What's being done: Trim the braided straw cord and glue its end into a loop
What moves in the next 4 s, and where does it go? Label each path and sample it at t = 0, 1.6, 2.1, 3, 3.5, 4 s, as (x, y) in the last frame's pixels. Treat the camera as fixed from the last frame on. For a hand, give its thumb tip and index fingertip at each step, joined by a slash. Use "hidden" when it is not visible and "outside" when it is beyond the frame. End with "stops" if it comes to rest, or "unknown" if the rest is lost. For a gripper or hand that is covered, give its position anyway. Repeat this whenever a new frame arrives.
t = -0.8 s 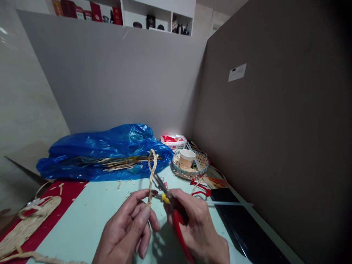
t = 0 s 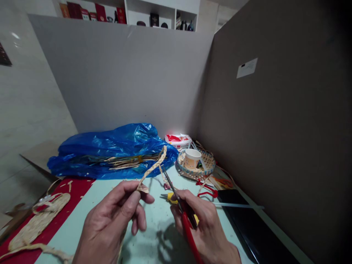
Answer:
red-handled scissors: (180, 203) (175, 210) (175, 211) (194, 182) stops
braided straw cord: (141, 185) hidden hidden (169, 214) (175, 212) (175, 211)
right hand: (176, 207)/(173, 210) (182, 212)/(176, 190) (182, 206)/(174, 191) (179, 194)/(179, 189) (179, 202)/(178, 185) (181, 197)/(182, 184)

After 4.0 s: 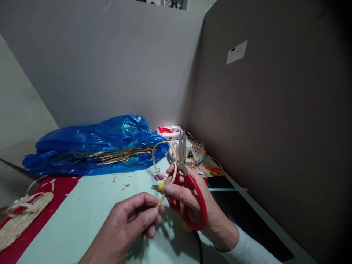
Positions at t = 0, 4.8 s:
red-handled scissors: (183, 172) (168, 190)
right hand: (167, 186)/(170, 174) (175, 190)/(167, 181)

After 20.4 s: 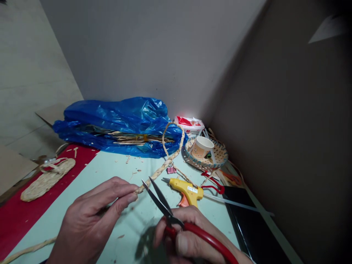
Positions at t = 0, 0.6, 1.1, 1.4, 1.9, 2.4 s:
red-handled scissors: (172, 220) (171, 216) (181, 198) (184, 192) (174, 143) (181, 146)
braided straw cord: (141, 188) (141, 188) (141, 186) (143, 189) (143, 140) (158, 135)
left hand: (134, 195)/(137, 197) (137, 193)/(143, 199) (136, 191)/(143, 194) (136, 196)/(141, 199) (142, 146)/(143, 145) (150, 140)/(154, 129)
right hand: (179, 248)/(159, 243) (171, 232)/(159, 239) (177, 205)/(168, 223) (167, 211)/(168, 204) (174, 162)/(175, 146) (192, 161)/(185, 135)

